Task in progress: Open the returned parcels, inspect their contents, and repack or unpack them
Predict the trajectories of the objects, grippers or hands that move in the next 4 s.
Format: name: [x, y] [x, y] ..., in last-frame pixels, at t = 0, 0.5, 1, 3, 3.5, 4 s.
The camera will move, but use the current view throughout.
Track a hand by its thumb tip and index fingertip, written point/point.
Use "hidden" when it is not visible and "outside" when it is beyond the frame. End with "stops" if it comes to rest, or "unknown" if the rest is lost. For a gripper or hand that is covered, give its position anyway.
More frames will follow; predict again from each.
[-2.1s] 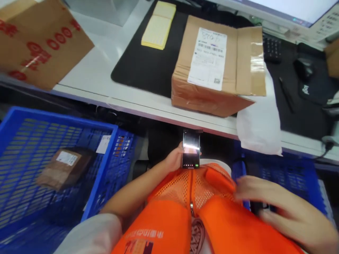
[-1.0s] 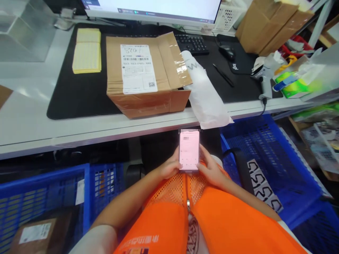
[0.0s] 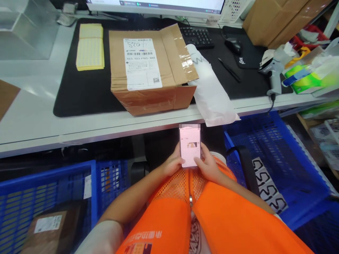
smartphone: [190, 147] [190, 147] [190, 147] [168, 151] [67, 134] [79, 130]
left hand: [186, 162]/[188, 139] [188, 157]/[187, 140] [188, 162]/[188, 140] [154, 150]/[168, 140] [45, 118]/[61, 121] [47, 125]/[46, 115]
right hand: [193, 158]/[194, 141] [193, 160]/[193, 142] [195, 162]/[192, 141] [249, 67]/[243, 69] [227, 43]/[230, 34] [229, 45]/[230, 41]

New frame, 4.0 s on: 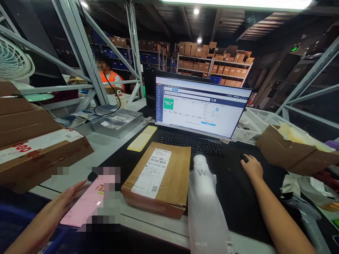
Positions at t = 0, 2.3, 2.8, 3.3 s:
smartphone: [89, 201] [107, 191] stops
gray barcode scanner: [307, 217] [307, 217] [315, 219] outside
right hand: [243, 159]/[244, 155] [246, 160]/[248, 156] [291, 198]/[302, 204] [324, 209]/[328, 212]

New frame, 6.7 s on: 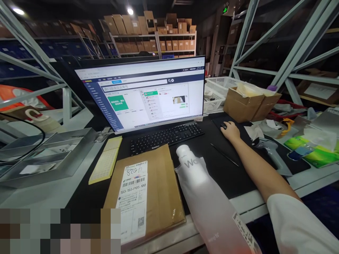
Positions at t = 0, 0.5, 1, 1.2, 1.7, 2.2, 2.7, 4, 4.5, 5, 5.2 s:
small cardboard box with shipping label: [144, 196] [144, 196] [144, 196] [144, 196] [144, 196] [144, 196] [144, 196] [141, 193] [154, 189] [184, 205] [190, 222]
frosted plastic bag with white bottle: [211, 203] [211, 203] [211, 203] [211, 203] [227, 175] [253, 112] [274, 116] [249, 137] [258, 135] [288, 115] hidden
right hand: [222, 127]/[224, 122] [221, 122]/[222, 118] [203, 162]/[204, 165] [200, 157]/[201, 159] [217, 135]/[216, 138] [258, 73]/[250, 80] [248, 56]/[250, 64] [257, 85]/[263, 90] [266, 84]/[270, 88] unknown

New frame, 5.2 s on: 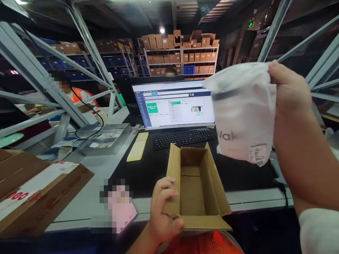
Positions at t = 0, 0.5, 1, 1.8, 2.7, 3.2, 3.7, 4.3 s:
small cardboard box with shipping label: [195, 187] [188, 200] [189, 190] [197, 189] [201, 179] [198, 171] [194, 168] [197, 165]
frosted plastic bag with white bottle: [244, 114] [197, 171] [189, 180] [196, 171] [199, 161] [199, 172] [191, 167] [196, 161]
left hand: [183, 225]/[178, 196] [194, 235]/[179, 206] [185, 223]/[178, 211] [180, 164]/[175, 160] [166, 148]/[169, 146] [168, 150]/[171, 147] [155, 157]/[173, 153] [175, 158]/[180, 152]
right hand: [268, 65]/[268, 70] [206, 114]/[211, 117] [196, 156]/[200, 155] [200, 169]/[205, 172] [180, 149]/[187, 152] [179, 166]/[176, 168] [193, 163]/[188, 161] [215, 187]/[208, 167]

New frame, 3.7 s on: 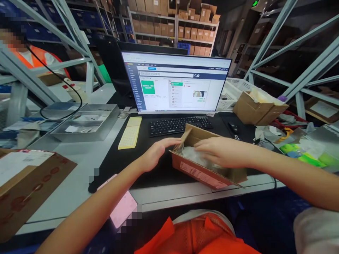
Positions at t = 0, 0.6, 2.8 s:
small cardboard box with shipping label: [206, 159] [207, 154] [182, 144]
frosted plastic bag with white bottle: [200, 158] [206, 151] hidden
yellow tape dispenser with clear tape: hidden [294, 123] [281, 130]
left hand: [164, 148]/[181, 143] [183, 148]/[187, 141] [182, 155]/[192, 137]
right hand: [207, 155]/[199, 152] [229, 179]/[218, 158] [273, 120]/[275, 121]

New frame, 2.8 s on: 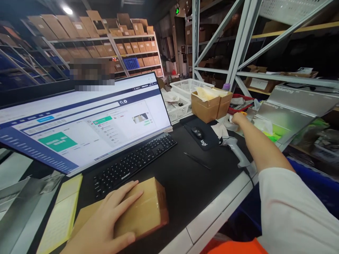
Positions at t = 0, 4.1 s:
small cardboard box with shipping label: [124, 215] [118, 233]
yellow tape dispenser with clear tape: [237, 119] [222, 157]
right hand: [226, 113]/[228, 113] [228, 161]/[210, 140]

